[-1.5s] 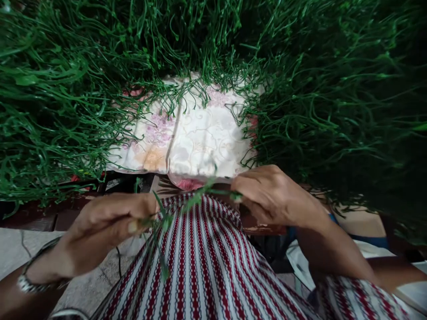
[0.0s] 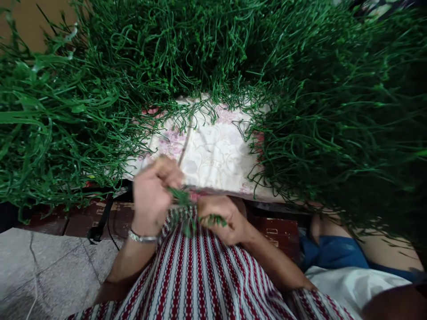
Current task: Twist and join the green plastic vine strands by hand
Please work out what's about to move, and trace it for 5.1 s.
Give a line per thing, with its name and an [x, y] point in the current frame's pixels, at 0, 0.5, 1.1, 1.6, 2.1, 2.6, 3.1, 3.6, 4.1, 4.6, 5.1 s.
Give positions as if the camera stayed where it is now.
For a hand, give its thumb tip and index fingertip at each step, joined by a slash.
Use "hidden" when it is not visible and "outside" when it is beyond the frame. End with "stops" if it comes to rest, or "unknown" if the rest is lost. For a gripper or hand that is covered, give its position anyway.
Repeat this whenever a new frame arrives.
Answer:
green plastic vine strand: [181, 199] [201, 178] [205, 168] [211, 173] [202, 176] [203, 178] [206, 180] [205, 182] [203, 185] [195, 178] [203, 180]
left hand: [171, 156]/[163, 173] [197, 152]/[192, 163] [204, 142]/[200, 150] [209, 173]/[208, 178] [204, 179]/[198, 184] [201, 183]/[194, 193] [197, 189]/[193, 195] [192, 188]/[192, 194] [199, 192]/[190, 199] [192, 187]/[185, 195] [205, 182]/[199, 189]
right hand: [204, 212]/[205, 220] [258, 174]/[253, 177] [209, 176]/[219, 180] [209, 180]/[215, 185] [203, 182]/[207, 186] [200, 190]/[204, 188] [204, 191]/[208, 189] [207, 193]/[210, 192] [206, 195]/[205, 198] [216, 184]/[218, 191] [203, 188]/[210, 194]

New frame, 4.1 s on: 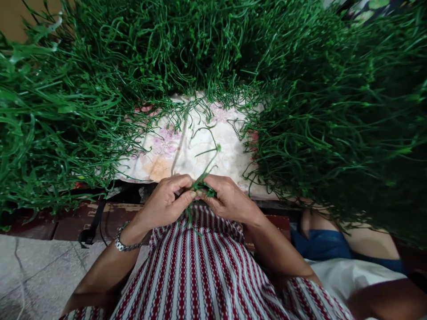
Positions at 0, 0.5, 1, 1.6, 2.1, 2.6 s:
green plastic vine strand: [198, 184] [191, 177] [198, 179] [182, 182] [194, 166] [206, 167]
left hand: [195, 192]/[186, 199] [188, 186]/[181, 194] [200, 181]/[195, 188] [188, 160]/[181, 167] [197, 160]/[195, 162] [210, 164]/[211, 168]
right hand: [202, 194]/[201, 197] [212, 183]/[213, 190] [199, 187]/[206, 193] [195, 208]/[201, 216] [212, 171]/[213, 179] [203, 176]/[209, 166]

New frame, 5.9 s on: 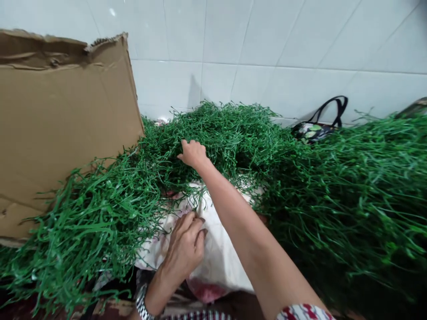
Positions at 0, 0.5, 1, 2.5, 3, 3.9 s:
green plastic vine strand: hidden hidden hidden [216, 282] [226, 272] [215, 299]
left hand: [199, 229]/[205, 224] [195, 214]/[198, 206] [185, 225]/[188, 218] [204, 285]/[207, 294] [222, 279]/[230, 273] [219, 279]/[217, 282]
right hand: [180, 152]/[183, 141] [217, 135]/[215, 120] [185, 195]/[183, 189] [242, 287]/[236, 270] [234, 276]/[227, 271] outside/[207, 259]

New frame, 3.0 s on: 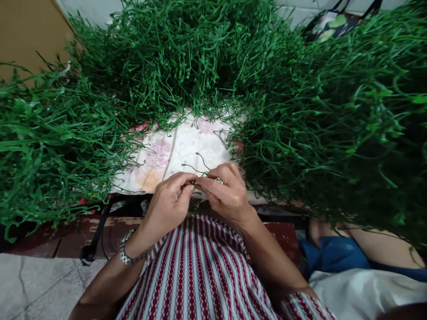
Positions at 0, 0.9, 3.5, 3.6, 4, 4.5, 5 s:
green plastic vine strand: [195, 181] [183, 199] [175, 180] [177, 179] [182, 182] [194, 175] [196, 196]
left hand: [191, 186]/[199, 182] [187, 186]/[186, 189] [171, 146]/[172, 154] [178, 142]/[179, 150] [179, 140]/[179, 145] [198, 168]/[193, 173] [198, 197]/[182, 207]
right hand: [202, 183]/[196, 180] [179, 214]/[168, 168] unknown

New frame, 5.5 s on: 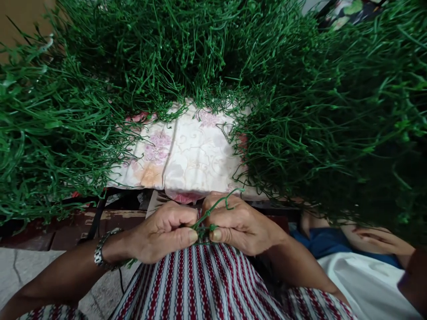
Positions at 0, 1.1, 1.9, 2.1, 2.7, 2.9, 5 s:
green plastic vine strand: [202, 227] [195, 218] [185, 213] [184, 207] [180, 195] [183, 188] [188, 186]
left hand: [201, 232]/[177, 236] [188, 224]/[170, 228] [178, 212]/[161, 223] [177, 206]/[162, 218] [175, 198]/[165, 213] [182, 194]/[175, 205] [186, 143]/[181, 150]
right hand: [212, 240]/[228, 238] [202, 226]/[209, 229] [207, 220]/[214, 223] [204, 215]/[214, 221] [226, 202]/[225, 206] [207, 199]/[205, 202] [219, 205]/[220, 182]

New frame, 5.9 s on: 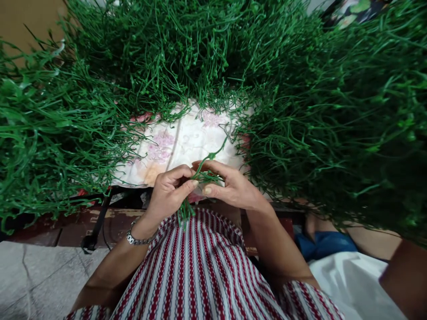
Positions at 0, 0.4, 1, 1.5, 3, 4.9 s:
green plastic vine strand: [197, 180] [199, 188] [160, 200] [189, 184] [184, 184] [194, 165]
left hand: [198, 181]/[196, 183] [195, 190]/[195, 198] unknown
right hand: [200, 187]/[194, 166] [199, 190]/[198, 195] [230, 203]/[236, 210] [187, 203]/[191, 195] [185, 199]/[192, 209] [209, 179]/[210, 168]

